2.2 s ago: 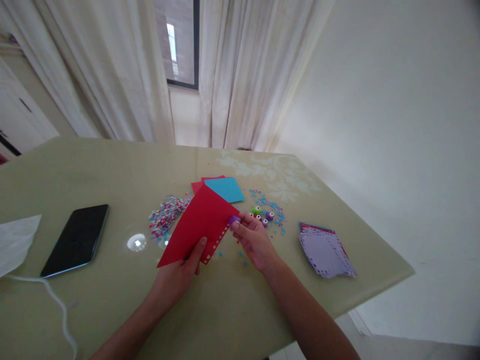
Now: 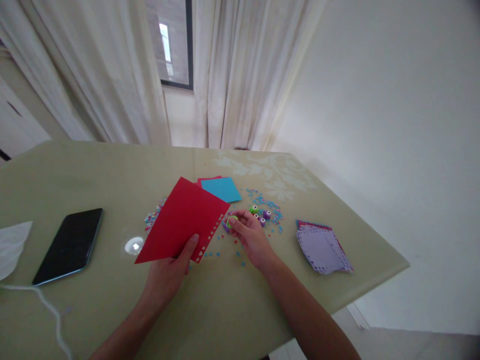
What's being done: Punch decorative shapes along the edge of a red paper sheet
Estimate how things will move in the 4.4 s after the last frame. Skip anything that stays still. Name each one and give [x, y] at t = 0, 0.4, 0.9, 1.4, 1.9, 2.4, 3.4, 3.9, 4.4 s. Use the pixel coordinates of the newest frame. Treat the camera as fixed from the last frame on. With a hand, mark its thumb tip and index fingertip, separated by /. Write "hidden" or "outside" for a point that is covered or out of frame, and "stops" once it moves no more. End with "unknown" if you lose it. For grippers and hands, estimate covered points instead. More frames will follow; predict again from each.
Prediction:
red paper sheet: [184, 221] [188, 220] [194, 222] [196, 224] [197, 225] [195, 223] [170, 215] [155, 217] [152, 217]
green craft punch: [232, 221] [230, 218] [231, 221] [232, 219] [233, 219] [232, 223] [230, 219] [222, 230] hidden
left hand: [197, 236]/[187, 259] [198, 237]/[188, 253] [200, 238]/[189, 254] [204, 239]/[193, 256] [204, 241]/[197, 254] [205, 241]/[197, 255] [193, 233]/[182, 260] [180, 232]/[175, 263] [177, 233]/[172, 261]
right hand: [229, 219]/[232, 216] [228, 223]/[231, 213] [230, 220]/[228, 215] [232, 217]/[229, 211] [232, 218]/[230, 213] [229, 223]/[231, 215] [227, 223]/[229, 213] [224, 233]/[219, 226] [205, 245]/[202, 238]

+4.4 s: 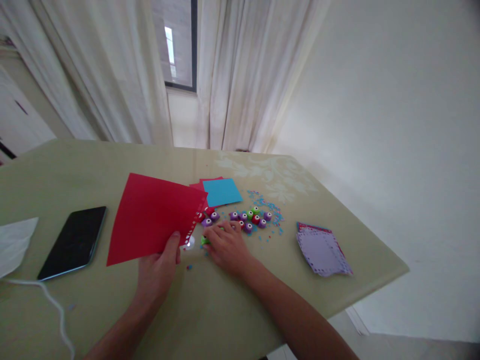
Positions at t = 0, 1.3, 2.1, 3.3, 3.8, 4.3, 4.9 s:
red paper sheet: [155, 216] [180, 216] [192, 215] [184, 219] [173, 218] [169, 220] [177, 220]
green craft punch: [204, 241] [230, 216] [235, 220] [221, 231] [219, 232] [213, 236] [211, 240]
left hand: [179, 232]/[173, 259] [195, 233]/[192, 236] [192, 232]/[190, 229] [191, 229]/[189, 238] [194, 233]/[192, 244] [197, 232]/[191, 228] [199, 236]/[195, 232]
right hand: [205, 245]/[203, 238] [236, 215]/[233, 214] [238, 212]/[233, 221] [217, 231]/[213, 229] [213, 238]/[214, 228] [211, 243]/[211, 242] [207, 254]/[208, 242]

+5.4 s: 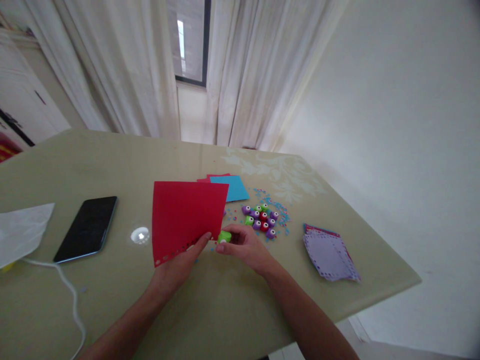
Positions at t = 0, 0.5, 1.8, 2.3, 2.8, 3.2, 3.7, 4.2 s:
red paper sheet: [188, 216] [192, 217] [170, 208] [170, 208] [174, 210] [178, 212] [181, 211] [186, 211]
green craft punch: [224, 237] [223, 236] [237, 217] [240, 218] stops
purple craft punch: hidden hidden [212, 219] [215, 228] [222, 221] [219, 225] stops
left hand: [207, 232]/[202, 231] [211, 234]/[203, 229] [197, 225]/[199, 236] [196, 223]/[200, 234] [202, 227]/[203, 235] [204, 230]/[204, 237] stops
right hand: [214, 251]/[216, 241] [216, 244]/[212, 236] [240, 223]/[235, 213] [220, 227]/[213, 222] [215, 230]/[219, 215] [207, 239]/[217, 226] [208, 242]/[216, 225] [212, 236]/[218, 223]

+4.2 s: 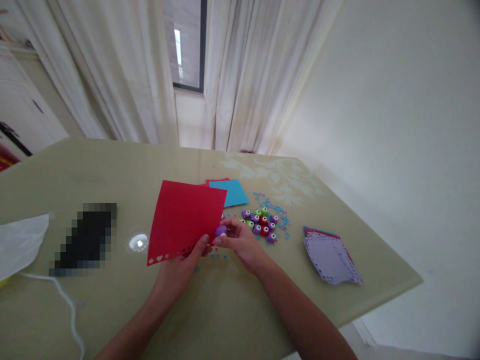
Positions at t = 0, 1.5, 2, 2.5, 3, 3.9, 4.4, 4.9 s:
red paper sheet: [186, 218] [170, 216] [165, 216] [169, 218] [169, 218] [182, 219] [185, 219] [191, 220]
purple craft punch: [221, 231] hidden [232, 219] stops
purple craft punch: [220, 218] [220, 218] [213, 239] [215, 244] [222, 237] [220, 229] stops
left hand: [206, 236]/[207, 244] [199, 229]/[201, 240] [196, 229]/[199, 238] [197, 231]/[200, 240] [196, 230]/[199, 241] [202, 235]/[203, 245] [203, 235]/[203, 244] [206, 238]/[205, 242]
right hand: [212, 243]/[218, 229] [231, 226]/[224, 214] [215, 244]/[210, 238] [218, 231]/[215, 232] [210, 238]/[212, 232] [214, 237]/[219, 225] [212, 242]/[218, 226] [210, 241]/[212, 229]

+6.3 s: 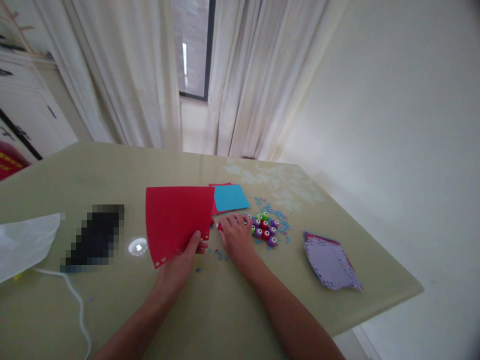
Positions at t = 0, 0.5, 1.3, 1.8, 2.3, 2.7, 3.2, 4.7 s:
red paper sheet: [179, 220] [185, 221] [194, 226] [193, 224] [192, 224] [184, 215] [171, 215] [195, 220]
red craft punch: [210, 221] [210, 221] [210, 221] [210, 221] [210, 221] [210, 221] [210, 221] [223, 232]
left hand: [200, 231]/[203, 244] [203, 231]/[204, 246] [209, 236]/[207, 245] [212, 239]/[209, 244] [209, 235]/[206, 246] [204, 232]/[204, 245] [194, 229]/[198, 247] [210, 237]/[206, 248]

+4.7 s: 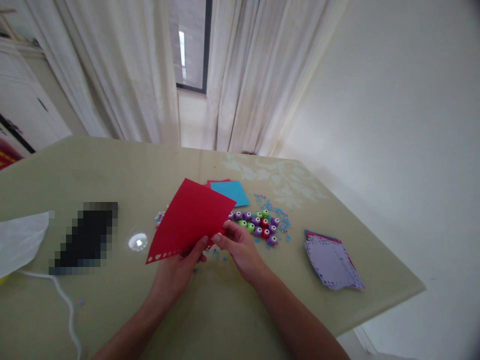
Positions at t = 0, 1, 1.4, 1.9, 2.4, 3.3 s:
red paper sheet: [192, 219] [196, 219] [190, 216] [176, 215] [183, 215] [185, 211]
left hand: [207, 237]/[204, 248] [208, 239]/[205, 252] [206, 236]/[204, 245] [200, 233]/[195, 254] [205, 237]/[199, 257] [208, 237]/[204, 249]
right hand: [213, 236]/[212, 230] [213, 237]/[214, 231] [214, 237]/[214, 227] [223, 233]/[218, 231] [213, 240]/[213, 234] [222, 230]/[219, 225]

